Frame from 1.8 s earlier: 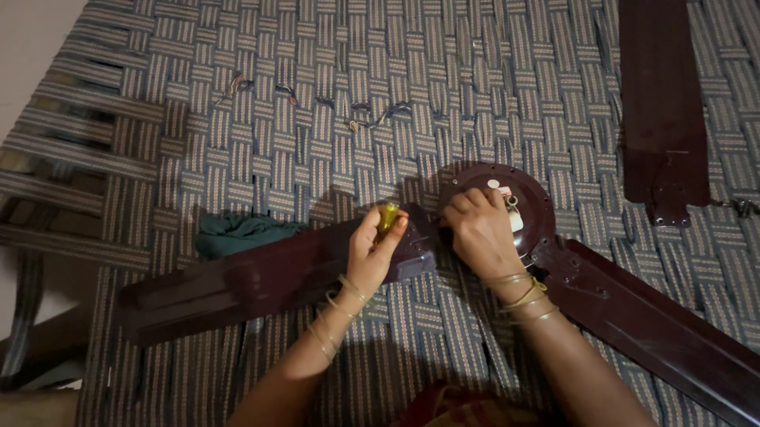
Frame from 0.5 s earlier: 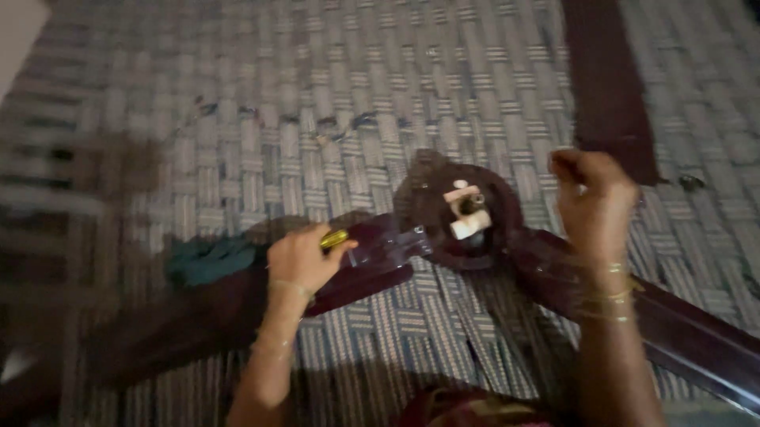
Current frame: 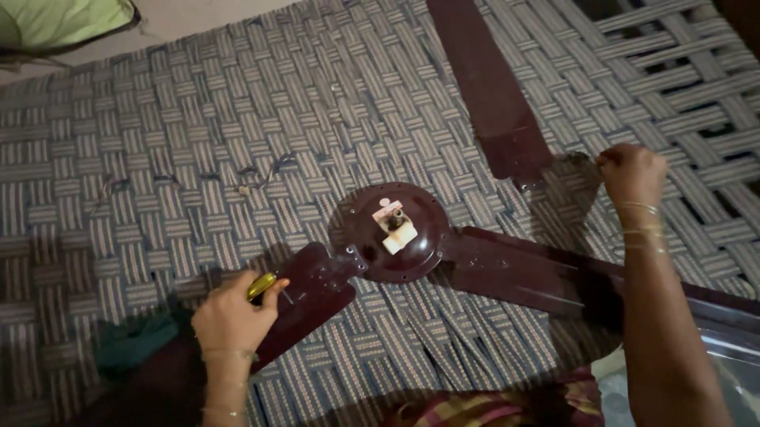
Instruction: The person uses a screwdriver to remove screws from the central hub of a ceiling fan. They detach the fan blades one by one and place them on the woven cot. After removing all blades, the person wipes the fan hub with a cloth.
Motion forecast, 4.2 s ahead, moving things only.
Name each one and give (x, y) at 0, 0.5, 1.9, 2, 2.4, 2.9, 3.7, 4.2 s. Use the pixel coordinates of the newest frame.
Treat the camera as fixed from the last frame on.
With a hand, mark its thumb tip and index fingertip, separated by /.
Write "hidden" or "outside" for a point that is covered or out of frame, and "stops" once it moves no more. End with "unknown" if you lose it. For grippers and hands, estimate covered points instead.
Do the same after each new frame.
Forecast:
yellow-handled screwdriver: (261, 286) (305, 313) (210, 284) (220, 276) (289, 275) (405, 228) (421, 236) hidden
maroon fan blade: (196, 362) (227, 375) (453, 85) (452, 92) (448, 98) stops
left hand: (283, 280)/(256, 291) (326, 314)/(308, 307) (221, 283)/(218, 260) (226, 280)/(230, 254) (297, 277)/(301, 252) (413, 230)/(417, 220) (426, 241)/(434, 224) (442, 265)/(447, 247)
right hand: (602, 161)/(607, 159) (398, 306)/(388, 269) (485, 126)/(504, 111) (485, 131)/(498, 117) (423, 299)/(413, 289) (412, 368)/(402, 358) (466, 295)/(462, 287) (447, 251)/(451, 243)

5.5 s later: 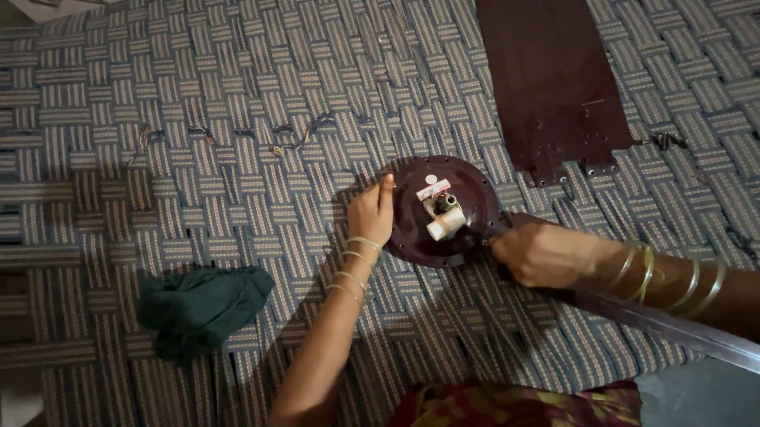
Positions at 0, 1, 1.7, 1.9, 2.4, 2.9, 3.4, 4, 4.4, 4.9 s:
yellow-handled screwdriver: (501, 242) (501, 243) (494, 236) (498, 236) (512, 231) (529, 224) (513, 225) (507, 228) stops
left hand: (389, 178)/(391, 190) (388, 176)/(388, 180) (386, 175)/(389, 186) (387, 175)/(388, 187) (433, 183)/(430, 170) (482, 232)/(499, 221) (487, 237)/(496, 224) (496, 240)/(504, 210) (490, 240)/(509, 205) (486, 238)/(507, 201)
right hand: (512, 256)/(511, 242) (510, 250)/(502, 245) (514, 244)/(497, 232) (522, 249)/(508, 233) (511, 239)/(504, 224) (507, 228)/(527, 207) (526, 233)/(528, 210) (521, 235)/(511, 216) stops

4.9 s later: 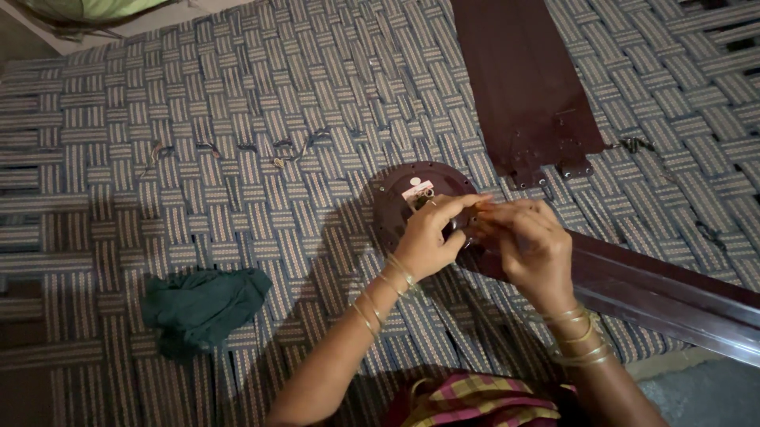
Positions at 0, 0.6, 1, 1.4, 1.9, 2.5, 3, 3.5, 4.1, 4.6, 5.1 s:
yellow-handled screwdriver: (479, 218) (477, 220) (476, 223) (476, 230) (473, 226) (466, 221) (393, 163) (339, 192) (362, 181) stops
left hand: (463, 234)/(480, 198) (462, 233)/(487, 190) (464, 236)/(487, 187) (478, 235)/(485, 189) (477, 234)/(485, 191) (473, 232)/(478, 200) (395, 158)/(398, 133) (336, 178)/(348, 170) (368, 177)/(367, 177) stops
right hand: (493, 225)/(485, 210) (493, 231)/(489, 214) (495, 227)/(482, 213) (481, 239)/(478, 217) (488, 231)/(479, 215) (491, 234)/(480, 215) (469, 235)/(473, 229) (464, 238)/(467, 233) (473, 236)/(463, 226) (465, 234)/(460, 222) (520, 202)/(521, 193)

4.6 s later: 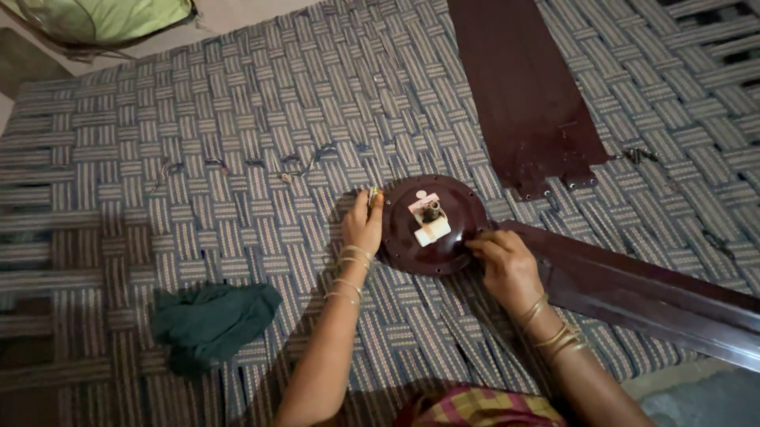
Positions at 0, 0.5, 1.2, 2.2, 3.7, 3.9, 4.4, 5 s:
yellow-handled screwdriver: (373, 198) (373, 194) (373, 194) (374, 193) (364, 192) (364, 195) (528, 186) (687, 156)
maroon fan blade: (635, 297) (635, 297) (635, 297) (636, 221) (445, 66) stops
dark green cloth: (214, 326) (214, 326) (214, 326) (214, 326) (214, 326) (214, 326) (214, 326) (230, 293)
left hand: (380, 193)/(373, 192) (380, 191)/(373, 192) (380, 193)/(367, 189) (381, 196)/(371, 192) (368, 193)/(372, 188) (365, 196)/(372, 183) (446, 211)/(422, 173) (235, 287)/(215, 278)
right hand: (478, 248)/(473, 237) (533, 216)/(534, 207) (686, 138)/(684, 135) (634, 180)/(640, 185) (492, 118)/(482, 117) (458, 195)/(449, 192) (540, 223)/(538, 202) (700, 182)/(705, 176)

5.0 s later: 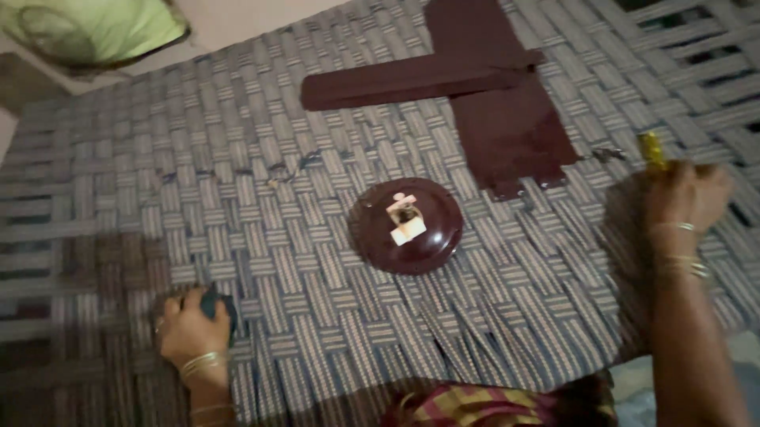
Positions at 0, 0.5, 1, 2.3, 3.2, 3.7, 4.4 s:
yellow-handled screwdriver: (654, 159) (630, 173) stops
round maroon fan hub: (408, 224) (408, 224) (412, 233) (405, 237) (405, 242) (405, 243) (401, 251)
dark green cloth: (214, 308) (423, 298) (433, 203) (441, 222) (445, 231) (445, 228) (402, 344)
left hand: (221, 302)/(201, 294) (390, 285)/(413, 252) (419, 288)/(357, 219) (368, 217)/(367, 202) (369, 211)/(368, 204) (371, 214)/(370, 207) (406, 198)/(417, 198)
right hand: (668, 183)/(673, 178) (436, 315)/(433, 258) (436, 201)/(436, 174) (450, 226)/(438, 210) (449, 229)/(442, 214) (448, 228)/(442, 212) (416, 344)/(403, 296)

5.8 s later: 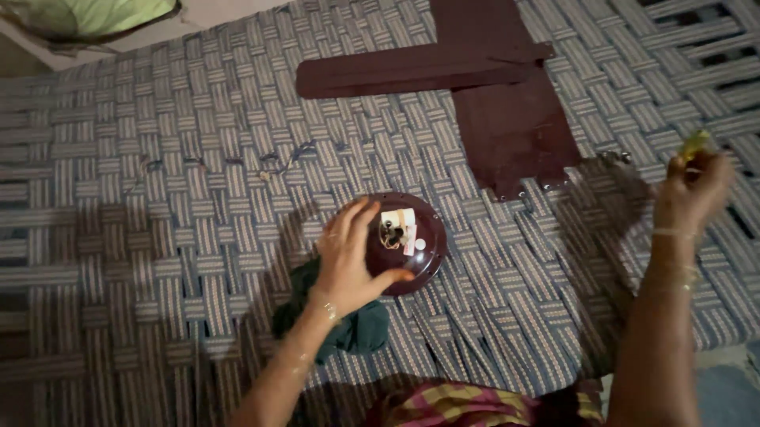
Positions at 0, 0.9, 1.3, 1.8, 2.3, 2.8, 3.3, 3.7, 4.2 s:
yellow-handled screwdriver: (691, 152) (454, 194) (446, 198) (432, 192) (430, 195) (436, 195) (432, 197) (437, 192) (439, 204)
left hand: (407, 278)/(370, 207) (421, 263)/(379, 204) stops
right hand: (680, 156)/(693, 155) (465, 197)/(477, 169) (456, 200)/(460, 174) (445, 183)/(433, 170) (443, 192)/(427, 183) (437, 186)/(443, 173) (434, 195)/(426, 189) (445, 187)/(440, 168) (444, 201)/(445, 201)

